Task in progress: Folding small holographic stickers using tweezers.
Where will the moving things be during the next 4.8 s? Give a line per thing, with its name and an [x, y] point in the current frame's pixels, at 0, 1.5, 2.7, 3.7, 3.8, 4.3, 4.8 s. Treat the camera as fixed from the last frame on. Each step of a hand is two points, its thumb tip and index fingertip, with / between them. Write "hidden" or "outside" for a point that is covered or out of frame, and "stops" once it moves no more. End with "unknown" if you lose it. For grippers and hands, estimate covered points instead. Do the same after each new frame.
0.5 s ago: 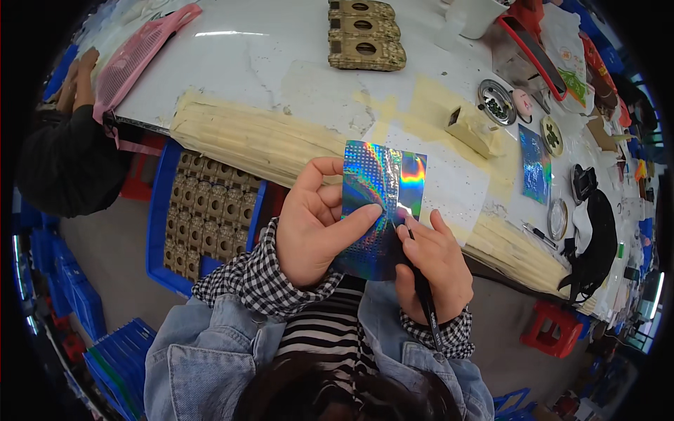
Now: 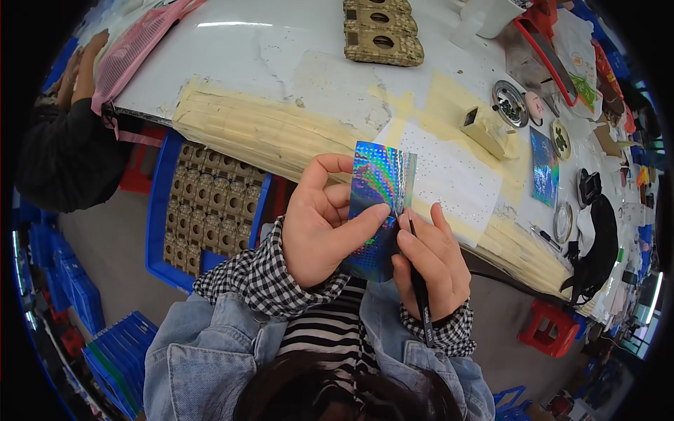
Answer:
holographic sticker sheet: [379, 207] [373, 209] [356, 195] [359, 193] [369, 197] [371, 201] [370, 203]
black tweezers: [419, 282] [404, 280] [432, 269] [453, 258] [451, 272] [416, 276] [417, 274]
left hand: [379, 210]/[360, 166] [376, 210]/[357, 173] [348, 186]/[328, 155] [352, 186]/[333, 154] [360, 191]/[342, 157] [374, 205]/[357, 166] [374, 207]/[357, 166]
right hand: [392, 251]/[400, 231] [377, 257]/[386, 231] [402, 240]/[415, 213] [429, 227]/[436, 215] [417, 241]/[428, 225] [383, 246]/[397, 221] [384, 244]/[397, 217]

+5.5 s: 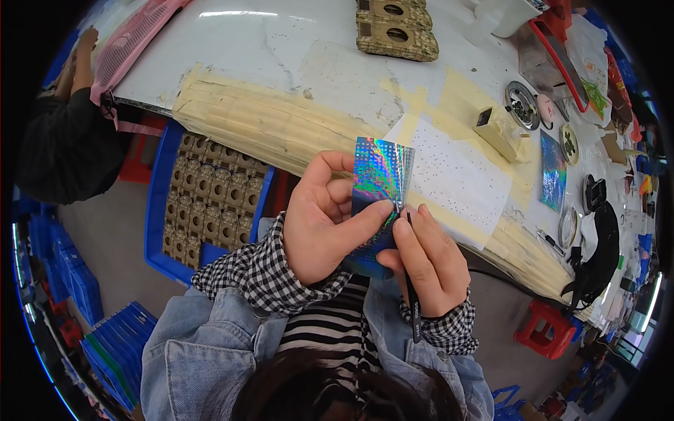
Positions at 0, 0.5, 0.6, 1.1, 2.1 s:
black tweezers: [410, 278] [407, 277] [406, 277] [408, 278] [425, 251]
right hand: [381, 250]/[395, 222] [378, 252]/[386, 226] [378, 252]/[386, 226] [379, 254]/[387, 228] [416, 222]/[416, 195]

